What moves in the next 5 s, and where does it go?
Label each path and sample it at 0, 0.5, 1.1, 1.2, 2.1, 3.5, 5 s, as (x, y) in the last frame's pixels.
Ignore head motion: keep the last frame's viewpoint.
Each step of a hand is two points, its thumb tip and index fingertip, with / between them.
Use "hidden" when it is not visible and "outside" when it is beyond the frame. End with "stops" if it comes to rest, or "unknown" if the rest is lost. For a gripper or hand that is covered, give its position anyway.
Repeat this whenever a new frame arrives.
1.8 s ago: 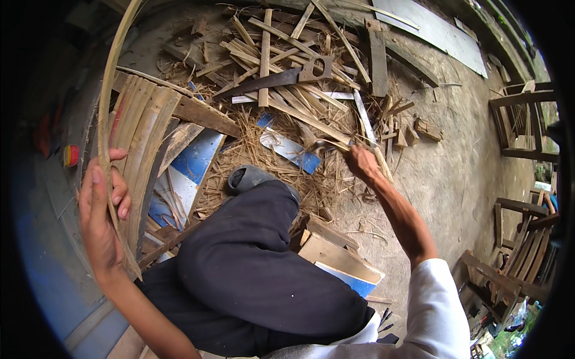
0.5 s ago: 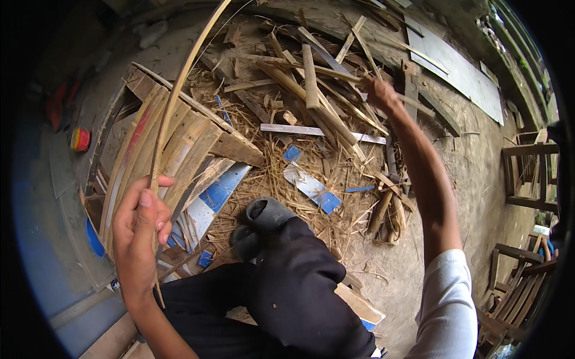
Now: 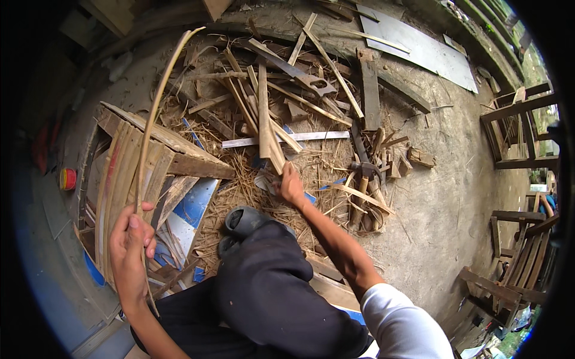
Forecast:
long curved bamboo strip: (146, 153) (56, 237) hidden hidden (97, 355) (129, 185) (129, 185)
left hand: (133, 211)/(150, 205) (63, 261)/(65, 245) unknown
right hand: (275, 179)/(289, 162) (316, 167)/(312, 157) (152, 239)/(145, 234) (180, 258)/(174, 251) (212, 207)/(197, 186) (361, 151)/(356, 151) (292, 181)/(289, 166)

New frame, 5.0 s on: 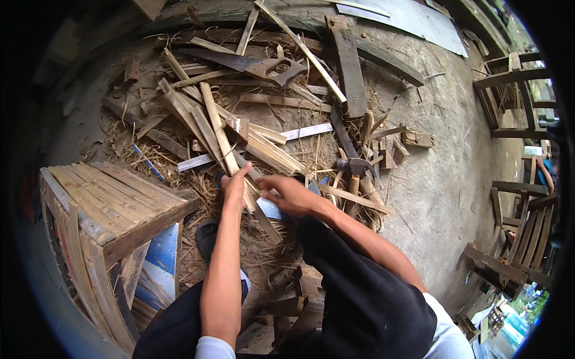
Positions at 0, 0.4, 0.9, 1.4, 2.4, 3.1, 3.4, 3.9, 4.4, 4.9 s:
long curved bamboo strip: (79, 260) (79, 260) (79, 260) (79, 260) (97, 268) outside (85, 313) (46, 284) (54, 251) (107, 287)
large knife with wooden handle: (367, 133) (371, 139) (384, 120) (339, 107) (225, 158) hidden hidden (94, 358) (83, 325) (75, 254)
bunch of bamboo slats: (220, 153) (222, 158) (205, 136) (206, 107) (201, 169) stops
left hand: (249, 162)/(241, 170) (245, 168)/(232, 168) (224, 143)/(218, 147) (227, 93)/(225, 103) (103, 258)/(92, 249) (132, 352)/(130, 308) (102, 300)/(120, 285) (45, 275)/(54, 254) (55, 253)/(59, 225) (97, 278)/(120, 244)
right hand: (267, 198)/(261, 180) (366, 150)/(372, 145) (378, 113)/(386, 101) (327, 108)/(330, 95) (263, 65)/(241, 110) (53, 280)/(67, 268) (40, 200)/(107, 165) (98, 328)/(141, 306) (84, 298)/(135, 285) (86, 210)/(169, 216)

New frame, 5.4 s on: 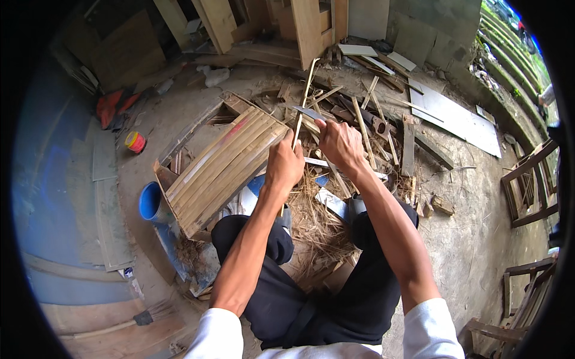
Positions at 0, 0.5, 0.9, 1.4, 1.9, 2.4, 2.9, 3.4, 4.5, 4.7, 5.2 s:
long curved bamboo strip: (296, 139) (321, 208) (290, 125) (285, 118) (282, 121) (284, 118) (302, 137) (299, 133) (281, 126) (280, 122) (280, 115)
large knife with wooden handle: (318, 118) (375, 114) (365, 117) (345, 110) (299, 115) (307, 114) (321, 100) (389, 108) (305, 120) (304, 117) (302, 113)
left hand: (301, 144)/(294, 137) (313, 230)/(309, 214) (292, 132)/(296, 129) (289, 115)/(293, 123) (286, 116)/(287, 123) (286, 120)/(281, 120) (301, 137)/(293, 132) (304, 132)/(300, 146) (285, 123)/(281, 125) (284, 120)/(281, 122) (284, 114)/(284, 113)
right hand: (321, 119)/(331, 138) (374, 113)/(378, 124) (363, 126)/(370, 132) (343, 119)/(349, 112) (308, 120)/(307, 127) (317, 119)/(316, 127) (326, 108)/(324, 116) (391, 110)/(390, 117) (308, 130)/(319, 126) (312, 125)/(312, 134) (312, 117)/(307, 124)

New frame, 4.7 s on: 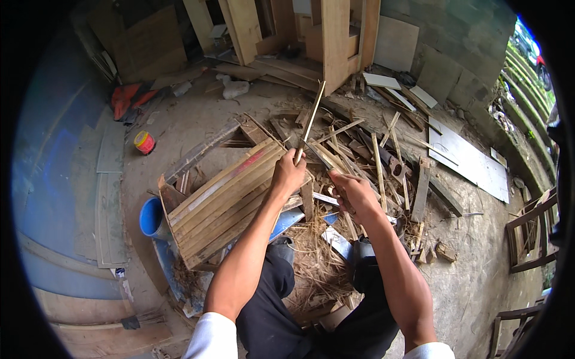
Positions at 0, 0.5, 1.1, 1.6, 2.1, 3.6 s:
long curved bamboo strip: (297, 158) (299, 152) (307, 159) (299, 173) (317, 196) (330, 198)
large knife with wooden handle: (325, 162) (325, 159) (338, 149) (332, 152) (419, 143) (394, 182)
left hand: (302, 159)/(299, 160) (303, 153)/(304, 151) (312, 159)/(308, 159) (304, 173)/(301, 168) (325, 198)/(316, 204) (322, 242)/(319, 248)
right hand: (333, 173)/(331, 181) (336, 166)/(328, 172) (349, 156)/(341, 165) (345, 156)/(339, 162) (419, 147)/(414, 155) (392, 217)/(397, 205)

